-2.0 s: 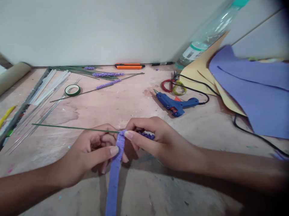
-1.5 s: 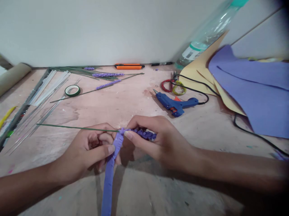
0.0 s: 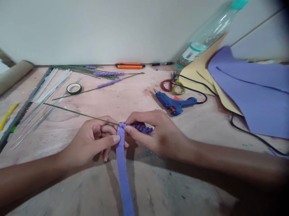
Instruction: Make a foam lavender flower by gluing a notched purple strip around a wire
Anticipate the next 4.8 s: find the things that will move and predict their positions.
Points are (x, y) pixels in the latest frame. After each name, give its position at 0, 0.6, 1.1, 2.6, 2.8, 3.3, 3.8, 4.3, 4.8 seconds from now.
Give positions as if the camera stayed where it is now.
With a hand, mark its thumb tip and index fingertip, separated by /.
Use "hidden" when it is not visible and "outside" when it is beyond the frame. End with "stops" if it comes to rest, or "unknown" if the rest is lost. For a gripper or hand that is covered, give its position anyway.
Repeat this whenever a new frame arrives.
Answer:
green wire stem wrapped with purple foam strip: (121, 127) (121, 128) (121, 129) (117, 133) (111, 129) (113, 124) (113, 122) (116, 118) (118, 121)
blue hot glue gun: (173, 104) (173, 104) (173, 104) (173, 104) (173, 104) (173, 104) (175, 104) (177, 145) (157, 144)
left hand: (127, 137)/(123, 140) (120, 125)/(119, 135) (120, 126)/(120, 138) (119, 130)/(112, 139) (114, 126)/(106, 135) (114, 122)/(107, 132) (109, 118)/(112, 127) (111, 116)/(118, 130) (113, 120)/(119, 132)
right hand: (126, 128)/(127, 134) (128, 129)/(129, 133) (126, 129)/(128, 138) (128, 139)/(124, 125) (130, 142)/(128, 127) (132, 130)/(130, 124) (182, 108)/(173, 101) (162, 142)/(157, 132) (150, 151)/(144, 139)

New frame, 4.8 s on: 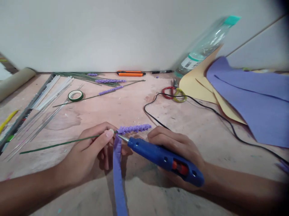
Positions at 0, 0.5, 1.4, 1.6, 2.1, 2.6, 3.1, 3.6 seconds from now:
blue hot glue gun: (163, 158) (162, 158) (165, 160) (165, 159) (163, 161) (163, 163) (163, 164) (163, 166)
left hand: (115, 129)/(121, 143) (116, 131)/(123, 140) (116, 132)/(120, 139) (116, 132)/(120, 140) (116, 132)/(121, 139) (115, 132)/(120, 138) stops
right hand: (157, 166)/(149, 152) (158, 167)/(147, 152) (161, 167)/(153, 157) (160, 167)/(154, 157) (157, 168)/(155, 158) (156, 167)/(156, 158) (157, 171)/(155, 159) (161, 176)/(157, 161)

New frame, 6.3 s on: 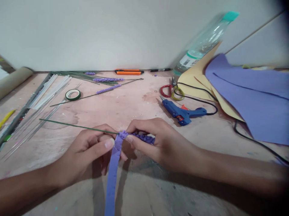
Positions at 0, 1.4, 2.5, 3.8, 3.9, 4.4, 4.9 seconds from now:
green wire stem wrapped with purple foam strip: (122, 136) (121, 146) (121, 146) (122, 143) (121, 142) (123, 135) (122, 136)
left hand: (118, 140)/(125, 144) (121, 138)/(123, 155) (121, 139)/(121, 152) (121, 139)/(121, 150) (119, 137)/(120, 147) (126, 151)/(123, 151) (124, 156)/(120, 148)
right hand: (126, 137)/(130, 147) (124, 146)/(129, 154) (126, 145)/(124, 148) (130, 139)/(123, 144) (131, 134)/(129, 147) (131, 133)/(134, 142) (131, 137)/(134, 142)

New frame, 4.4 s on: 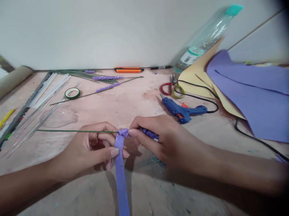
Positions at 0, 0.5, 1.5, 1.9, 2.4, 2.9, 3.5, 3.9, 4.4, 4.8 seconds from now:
green wire stem wrapped with purple foam strip: (122, 133) (121, 134) (121, 135) (121, 133) (120, 135) (119, 136) (119, 136) (119, 137) (118, 140) (120, 141)
left hand: (124, 148)/(122, 149) (123, 154)/(118, 146) (118, 133)/(122, 144) (123, 145)/(120, 144) (117, 133)/(118, 142) (117, 134)/(118, 141) (119, 133)/(120, 141) (119, 134)/(119, 140) (118, 135)/(118, 145) (121, 142)/(115, 148)
right hand: (130, 131)/(133, 140) (130, 135)/(132, 139) (130, 134)/(132, 147) (129, 134)/(130, 140) (129, 137)/(133, 143) (130, 132)/(131, 144) (129, 133)/(130, 140) (128, 135)/(131, 142) (128, 140)/(134, 145) (130, 143)/(138, 150)

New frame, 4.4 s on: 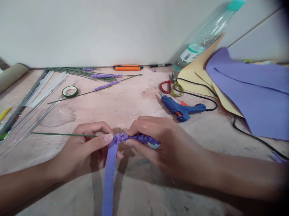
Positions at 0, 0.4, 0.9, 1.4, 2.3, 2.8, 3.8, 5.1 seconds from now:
green wire stem wrapped with purple foam strip: (117, 139) (119, 140) (118, 142) (118, 139) (119, 141) (117, 146) (117, 131) (115, 121)
left hand: (117, 135)/(117, 144) (119, 141)/(114, 147) (119, 140)/(111, 148) (119, 142)/(115, 145) (119, 139)/(113, 147) (117, 143)/(109, 153) (112, 130)/(110, 148) (107, 119)/(113, 124)
right hand: (127, 139)/(133, 144) (129, 142)/(136, 149) (126, 146)/(136, 153) (128, 146)/(128, 147) (123, 147)/(125, 152) (122, 151)/(128, 155) (125, 132)/(121, 129) (185, 100)/(181, 96)

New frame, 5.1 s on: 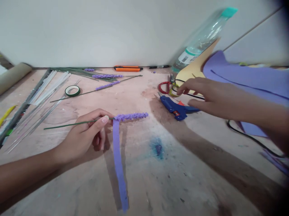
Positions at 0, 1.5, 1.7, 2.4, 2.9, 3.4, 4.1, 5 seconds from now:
green wire stem wrapped with purple foam strip: (117, 119) (119, 134) (122, 140) (119, 126) stops
blue hot glue gun: (177, 108) (172, 103) (160, 99) (173, 159) (159, 150) (158, 149) (160, 150) (160, 153)
left hand: (110, 116)/(114, 122) (111, 131)/(117, 136) (113, 137)/(120, 142) (113, 125)/(117, 130) stops
right hand: (183, 100)/(179, 96) (164, 113)/(167, 114) (162, 105)/(162, 108) (164, 144)/(162, 146) (152, 149)/(151, 142) (150, 149)/(152, 142) (152, 153)/(154, 145) (158, 155)/(155, 147)

